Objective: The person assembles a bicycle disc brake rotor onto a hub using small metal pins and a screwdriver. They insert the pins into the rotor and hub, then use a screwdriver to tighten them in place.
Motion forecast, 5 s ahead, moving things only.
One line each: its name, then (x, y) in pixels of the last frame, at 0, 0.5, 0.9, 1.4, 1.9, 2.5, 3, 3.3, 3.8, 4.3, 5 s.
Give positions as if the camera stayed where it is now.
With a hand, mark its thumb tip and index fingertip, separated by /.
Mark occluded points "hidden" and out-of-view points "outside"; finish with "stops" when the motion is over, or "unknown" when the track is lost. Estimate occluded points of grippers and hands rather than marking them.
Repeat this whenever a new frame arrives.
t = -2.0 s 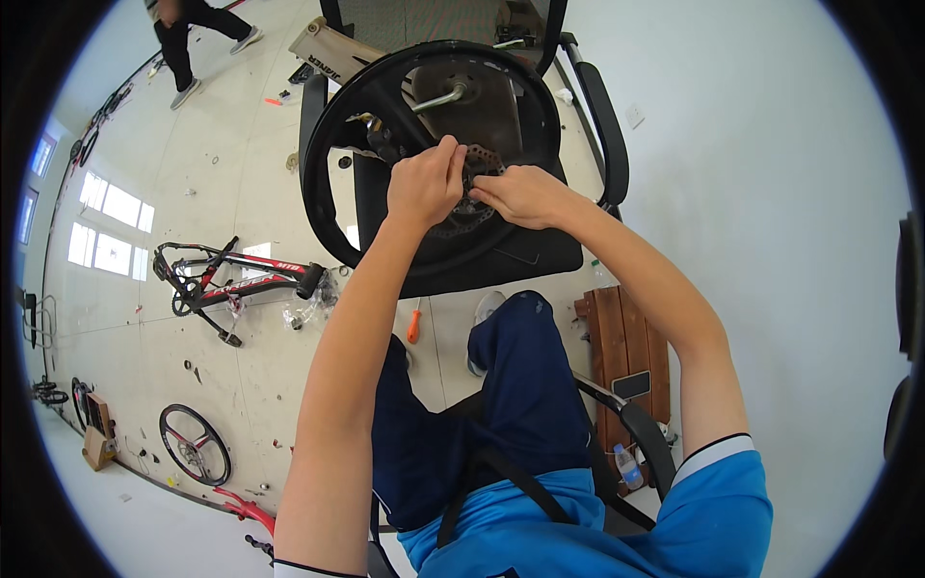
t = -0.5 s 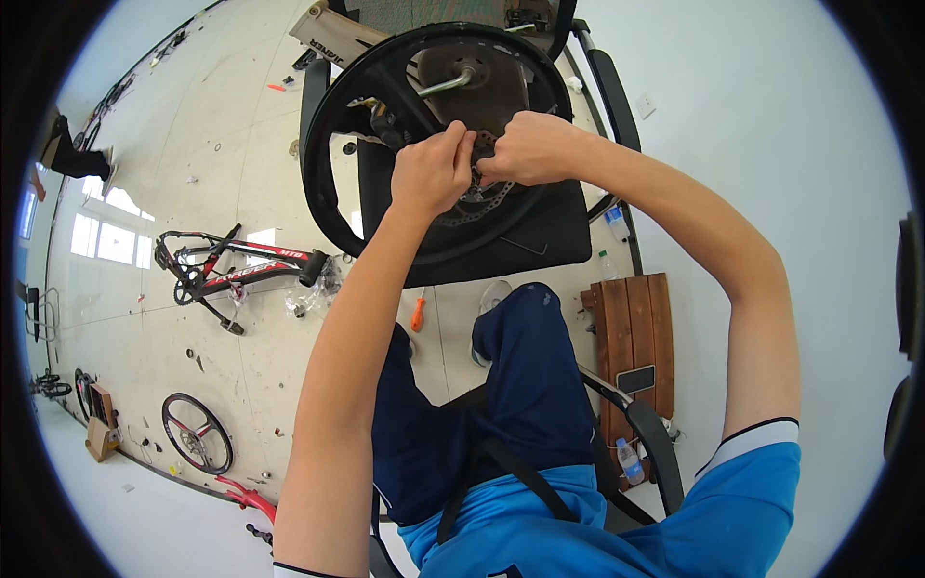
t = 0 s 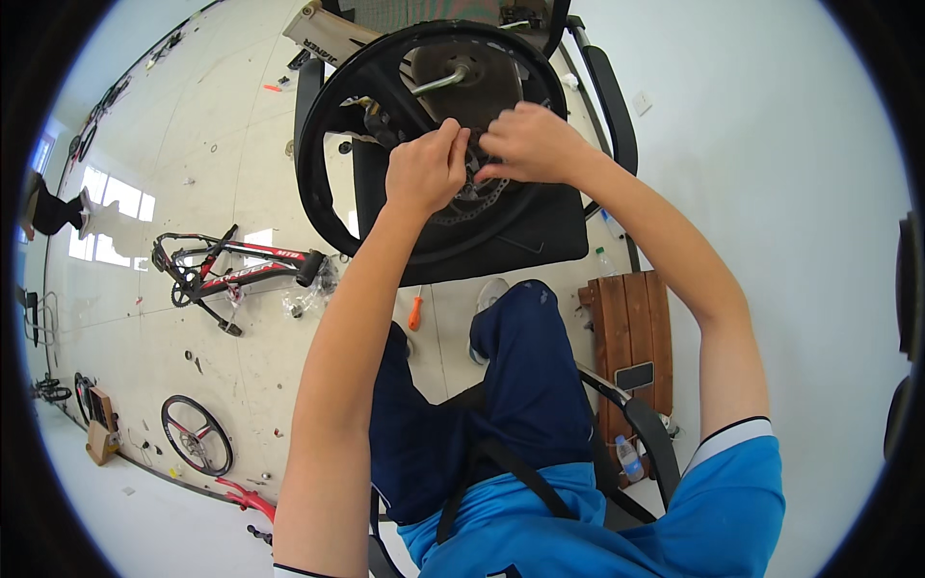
long black hex key: hidden (508, 124) (512, 105) (513, 85) (513, 106) (512, 133) (508, 141) (508, 142) (484, 119) (457, 166) (425, 226)
left hand: (466, 135)/(451, 146) (466, 136)/(451, 147) (466, 135)/(451, 147) (467, 137)/(452, 146) (460, 149)/(444, 129) (428, 193)/(423, 183) (456, 188)/(452, 176) (456, 188)/(454, 174) (454, 181)/(453, 175) (398, 232)/(391, 233) (412, 250)/(422, 248)
right hand: (485, 178)/(502, 149) (473, 169)/(489, 105) (488, 99)/(496, 84) (485, 75)/(494, 107) (417, 126)/(428, 138) (503, 99)/(525, 121) (511, 111)/(526, 128) (508, 109)/(526, 120) (477, 75)/(486, 92) (347, 210)/(369, 210) (368, 310)/(404, 291)

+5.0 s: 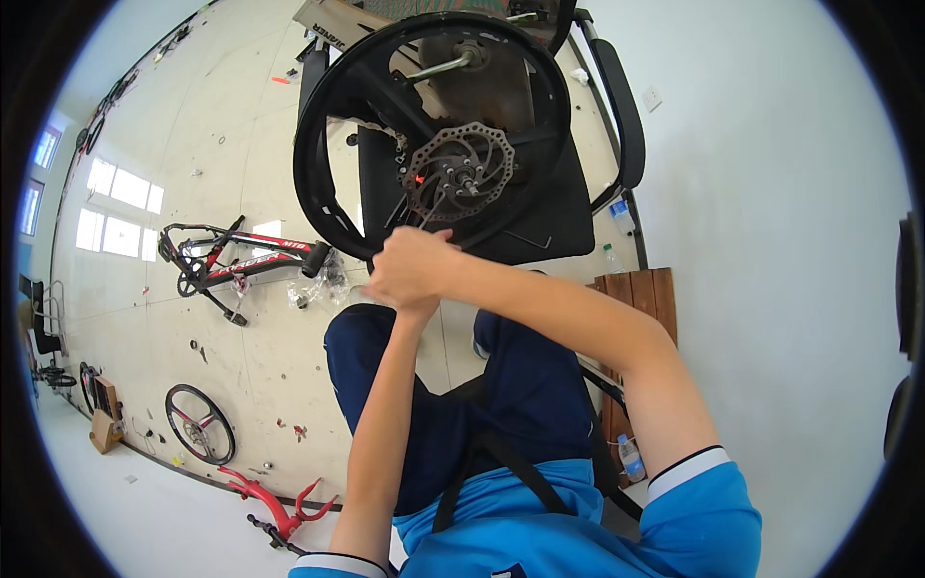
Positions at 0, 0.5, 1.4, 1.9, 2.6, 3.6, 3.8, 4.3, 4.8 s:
long black hex key: (429, 217) (490, 294) (491, 202) (485, 189) (480, 175) (450, 228) (467, 227) (511, 203) (489, 189)
left hand: (416, 240)/(426, 239) (455, 302)/(460, 294) (450, 210)/(458, 206) (451, 206)/(464, 205) (454, 200)/(465, 197) (462, 212)/(477, 197) (468, 219)/(478, 214) (464, 201)/(475, 202) (462, 201)/(474, 199)
right hand: (371, 300)/(407, 281) (542, 231)/(538, 274) (550, 155)/(532, 189) (524, 123)/(522, 156) (494, 99)/(505, 136) (376, 270)/(388, 269) (399, 247)/(407, 248) (571, 170)/(555, 195) (485, 157)/(479, 179)

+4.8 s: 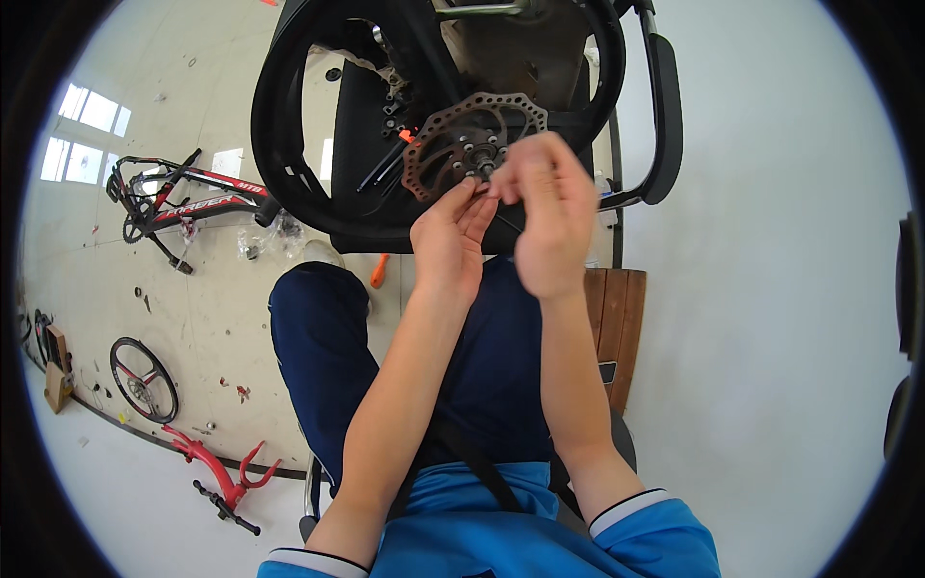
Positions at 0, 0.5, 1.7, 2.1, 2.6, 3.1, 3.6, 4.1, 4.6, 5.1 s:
black bicycle wheel with brake rotor: (441, 101) (441, 98) (437, 100) (435, 96) (411, 97) (411, 97) (414, 80) (406, 86) (424, 87) (439, 94)
long black hex key: (506, 179) hidden hidden hidden hidden hidden (434, 223) (412, 203) (411, 200) (463, 207)
left hand: (462, 180)/(476, 179) (440, 174)/(461, 168) (464, 192)/(461, 177) (457, 201)/(449, 205) (419, 264)/(419, 251) (463, 247)/(468, 237) (445, 185)/(448, 175) (431, 167)/(438, 158) (436, 168)/(449, 161) (444, 183)/(450, 173)
right hand: (525, 149)/(507, 174) (347, 182)/(389, 201) (340, 231)/(374, 226) (376, 139)/(442, 162) (491, 299)/(485, 297) (475, 256)/(461, 276) (413, 258)/(397, 255) (380, 234)/(368, 244) (383, 217)/(372, 235) (467, 232)/(464, 226)

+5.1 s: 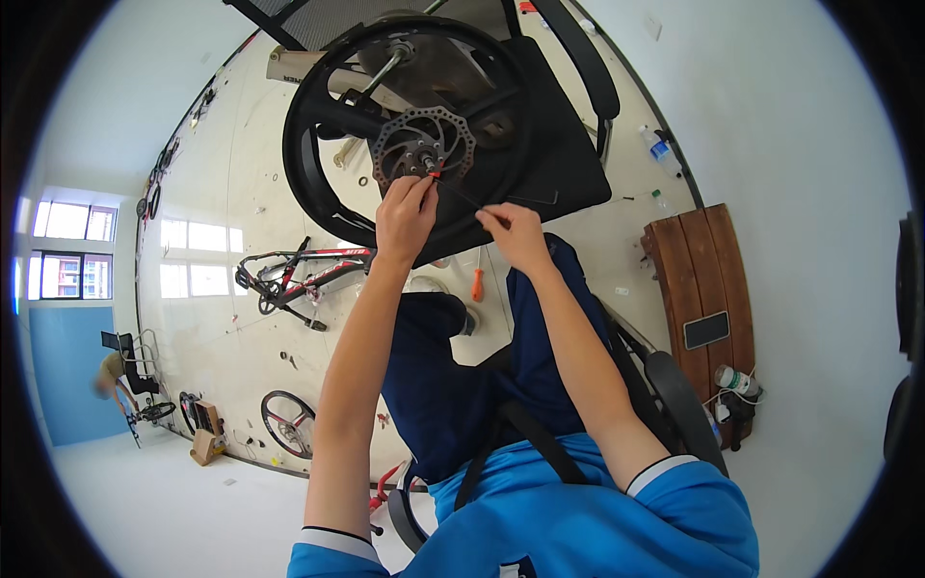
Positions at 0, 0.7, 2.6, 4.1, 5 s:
long black hex key: (462, 198) (464, 168) stops
left hand: (433, 186)/(430, 177) (471, 199)/(468, 179) (457, 173)/(498, 168) (462, 170)/(458, 162) (462, 190)/(456, 160)
right hand: (480, 216)/(482, 214) (443, 157)/(444, 151) (434, 165)/(436, 149) (442, 151)/(444, 145) (440, 161)/(449, 145)

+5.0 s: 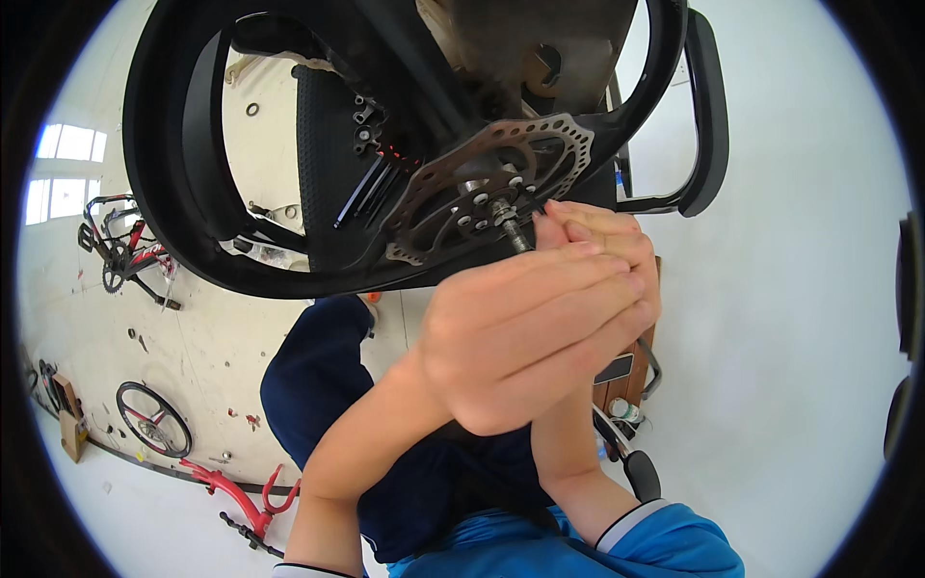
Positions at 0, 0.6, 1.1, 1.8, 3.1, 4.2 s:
black bicycle wheel with brake rotor: (426, 113) (426, 113) (426, 113) (437, 114) (436, 117) (445, 114)
long black hex key: (586, 272) (585, 268) (612, 333) (597, 266) (556, 258) (554, 280)
left hand: (592, 339)/(625, 301) (613, 295)/(622, 284) (520, 275)/(533, 263) (478, 217)/(468, 173) (479, 210)/(478, 173) (478, 217)/(484, 177)
right hand: (525, 223)/(562, 206) (630, 334)/(643, 324) (671, 366)/(678, 361) (664, 308)/(667, 301) (631, 341)/(611, 332) (575, 364)/(581, 333)

